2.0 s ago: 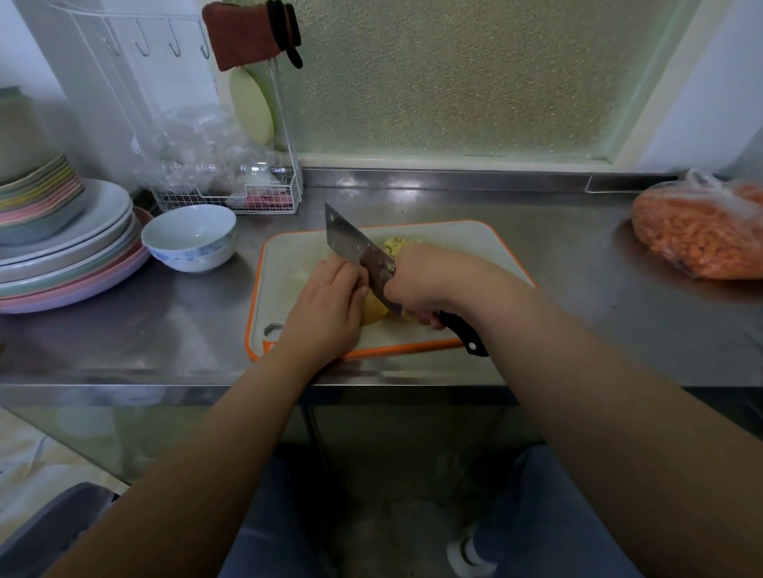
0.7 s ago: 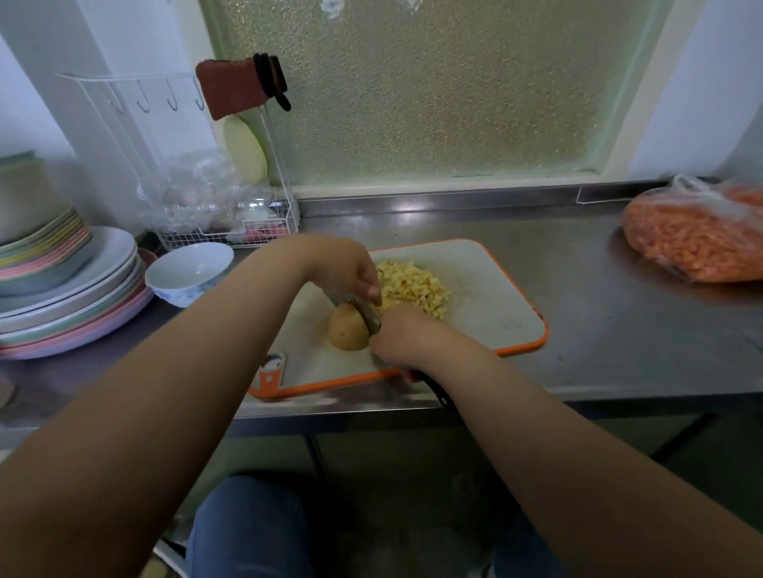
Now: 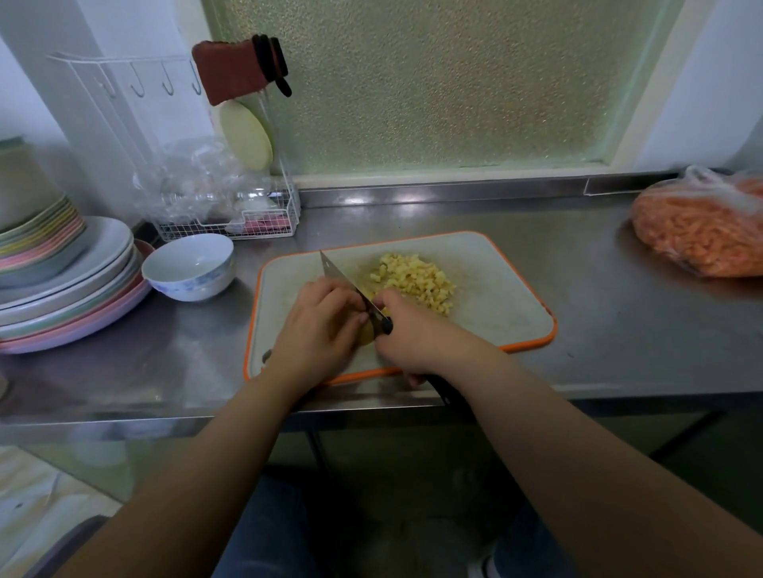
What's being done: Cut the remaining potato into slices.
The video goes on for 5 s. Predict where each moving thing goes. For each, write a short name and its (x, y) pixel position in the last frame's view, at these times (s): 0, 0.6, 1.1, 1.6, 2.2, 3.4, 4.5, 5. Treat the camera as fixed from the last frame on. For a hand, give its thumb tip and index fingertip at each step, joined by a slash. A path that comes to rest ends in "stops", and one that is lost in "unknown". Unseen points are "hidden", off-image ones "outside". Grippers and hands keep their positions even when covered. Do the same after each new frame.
black-handled cleaver: (377, 316) (386, 315) (377, 296) (365, 290) (380, 309) (353, 292) (364, 316) (371, 304)
right hand: (380, 334)/(368, 303) (393, 328)/(401, 333) (394, 306)/(398, 319) (391, 310)/(391, 320) (390, 329)/(396, 340) (389, 322)/(390, 334) (368, 332)/(358, 300) (375, 318)/(382, 329)

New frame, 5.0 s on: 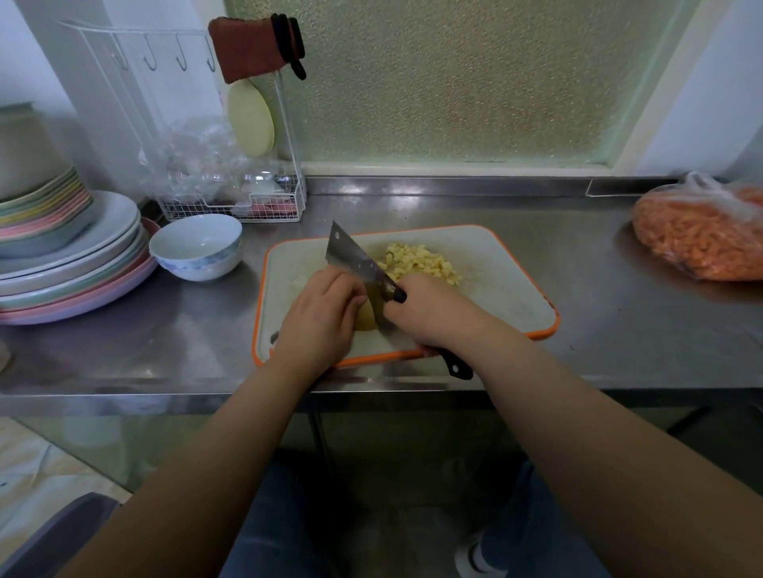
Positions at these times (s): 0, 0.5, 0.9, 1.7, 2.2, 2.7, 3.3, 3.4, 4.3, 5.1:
black-handled cleaver: (384, 290) (383, 282) (374, 278) (375, 296) (379, 285) (377, 281) (368, 279) (364, 280) (369, 296) (372, 282)
right hand: (387, 303)/(393, 314) (395, 288)/(399, 300) (388, 291)/(393, 309) (375, 316)/(376, 285) (386, 294)/(395, 310) (385, 288)/(392, 298) (376, 289)/(388, 297) (371, 292)/(384, 297) (371, 308)/(369, 313) (379, 287)/(387, 299)

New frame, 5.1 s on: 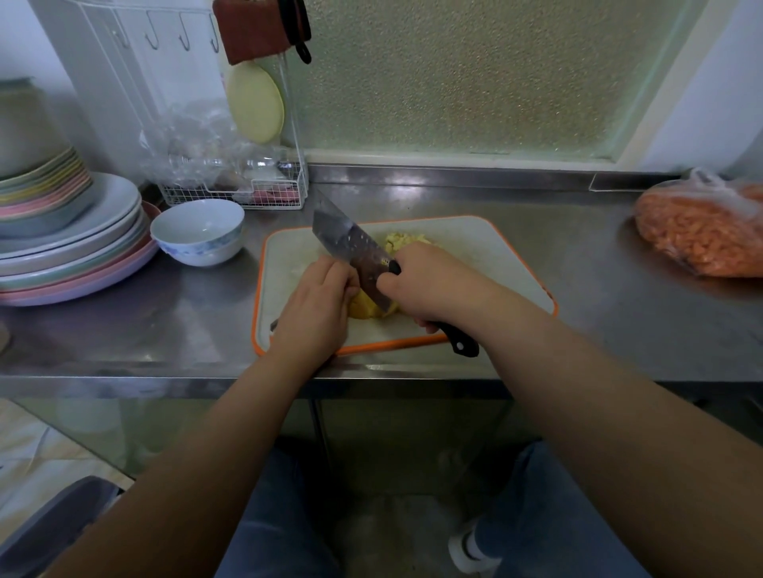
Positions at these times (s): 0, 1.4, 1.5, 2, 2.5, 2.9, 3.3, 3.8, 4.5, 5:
black-handled cleaver: (377, 269) (364, 281) (363, 281) (366, 282) (381, 264) (370, 271) (371, 278) (384, 267) (417, 254) (411, 254)
potato piece: (356, 303) (354, 306) (355, 306) (352, 303) (355, 302) (353, 304) (355, 307) (356, 301) (355, 297) (342, 296)
left hand: (347, 289)/(352, 288) (347, 291)/(351, 289) (348, 291)/(352, 283) (347, 290)/(350, 283) (344, 289)/(348, 289) (344, 290)/(347, 290) (350, 295)/(353, 294) (351, 297)/(350, 295) (352, 300)/(359, 273) (347, 313)/(350, 275)
right hand: (384, 275)/(392, 287) (366, 296)/(378, 310) (367, 296)/(379, 302) (367, 294)/(372, 308) (388, 269)/(393, 284) (376, 276)/(382, 288) (379, 281)/(385, 294) (397, 274)/(403, 287) (417, 255)/(426, 273) (409, 253)/(421, 277)

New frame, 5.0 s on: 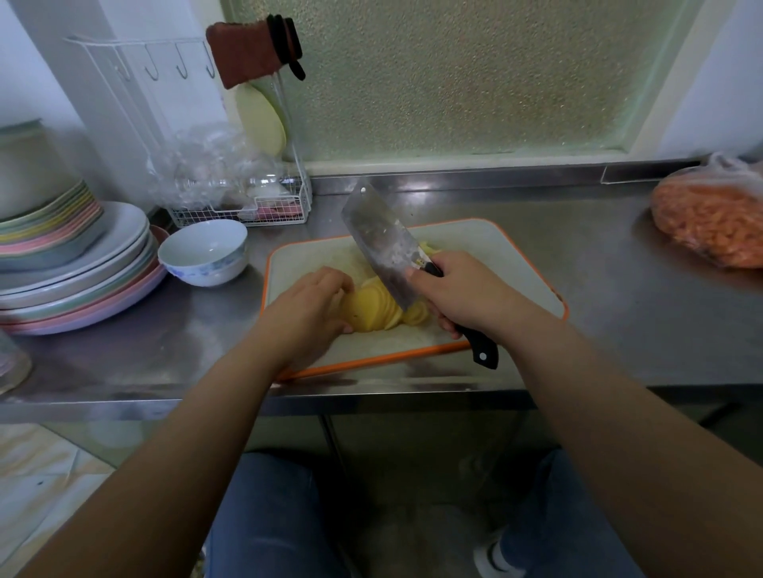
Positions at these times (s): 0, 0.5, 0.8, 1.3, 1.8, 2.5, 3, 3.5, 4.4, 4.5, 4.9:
black-handled cleaver: (408, 266) (363, 303) (357, 300) (352, 296) (334, 304) (347, 303) (344, 296) (328, 297) (336, 314) (333, 318) (327, 320)
potato piece: (343, 310) (327, 319) (327, 320) (330, 322) (328, 323) (327, 321) (328, 323) (327, 325) (322, 321) (317, 323) (313, 333)
left hand: (350, 327)/(351, 289) (329, 294)/(330, 292) (322, 301)/(318, 301) (325, 305)/(323, 302) (324, 308)/(322, 304) (319, 303)/(318, 303) (320, 306)/(321, 302) (320, 307)/(317, 304) (316, 318)/(313, 304) (312, 323)/(305, 312) (314, 353)/(298, 341)
right hand: (406, 265)/(420, 289) (361, 300)/(374, 325) (357, 301)/(369, 319) (357, 293)/(366, 311) (347, 325)/(351, 336) (350, 310)/(351, 323) (350, 302)/(350, 310) (335, 313)/(342, 322) (332, 326)/(325, 297) (328, 327)/(320, 316) (325, 336)/(336, 344)

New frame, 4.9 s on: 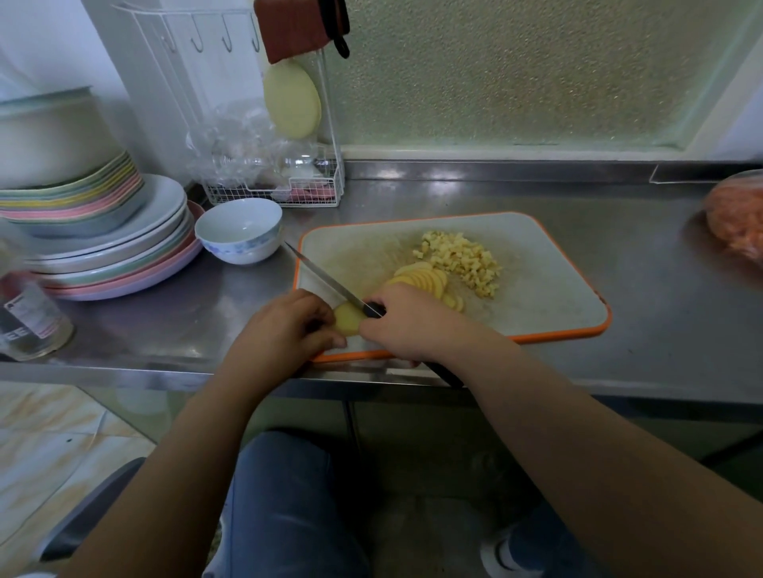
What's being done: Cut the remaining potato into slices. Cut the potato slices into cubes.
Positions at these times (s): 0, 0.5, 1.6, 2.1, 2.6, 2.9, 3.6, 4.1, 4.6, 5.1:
black-handled cleaver: (364, 306) (358, 326) (445, 260) (432, 276) (497, 221) (555, 235) (542, 231) (520, 235) (453, 277) (454, 285)
potato piece: (346, 318) (338, 318) hidden (365, 315) (355, 318) (349, 320) (349, 320) (349, 320) (349, 320) (401, 304)
fanned stack of potato slices: (421, 284) (421, 284) (421, 284) (421, 284) (425, 287) (440, 288) (443, 290) (385, 273) (343, 258) (343, 258)
left hand: (346, 339)/(330, 325) (349, 331)/(354, 314) (398, 295)/(390, 273) (383, 330)/(379, 301) (408, 308)/(404, 253) (402, 318)/(461, 260) (465, 311)/(458, 283) (405, 287)/(406, 270) (366, 290)/(348, 269) (410, 317)/(406, 281)
right hand: (360, 322)/(371, 331) (343, 336)/(367, 304) (456, 257)/(452, 268) (437, 264)/(438, 280) (496, 218)/(495, 233) (558, 231)/(551, 245) (546, 230)/(541, 245) (523, 235)/(529, 258) (454, 272)/(464, 288) (449, 282)/(464, 300)

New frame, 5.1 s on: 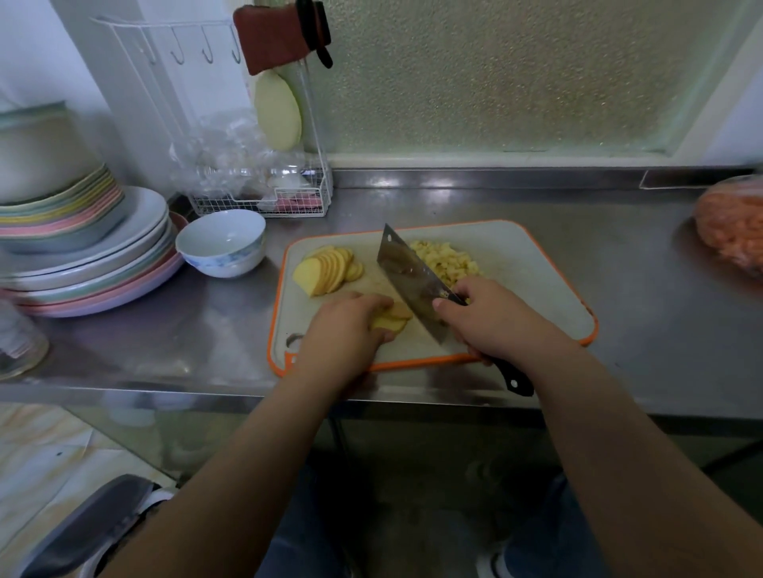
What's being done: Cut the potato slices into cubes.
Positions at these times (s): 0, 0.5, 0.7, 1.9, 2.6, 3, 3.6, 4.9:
potato piece: (384, 317) (402, 314) (404, 318) (410, 321) (407, 322) (408, 323) (405, 324) (404, 328)
left hand: (393, 331)/(389, 293) (420, 316)/(399, 296) (417, 322)/(403, 308) (406, 313)/(406, 313) (404, 312)/(403, 314) (401, 312)/(402, 311) (401, 314)/(400, 317) (395, 318)/(396, 320)
right hand: (430, 295)/(446, 314) (439, 306)/(454, 316) (456, 306)/(458, 315) (451, 307)/(454, 311) (444, 315)/(454, 324) (453, 316)/(457, 319) (440, 319)/(447, 326) (445, 318)/(446, 327)

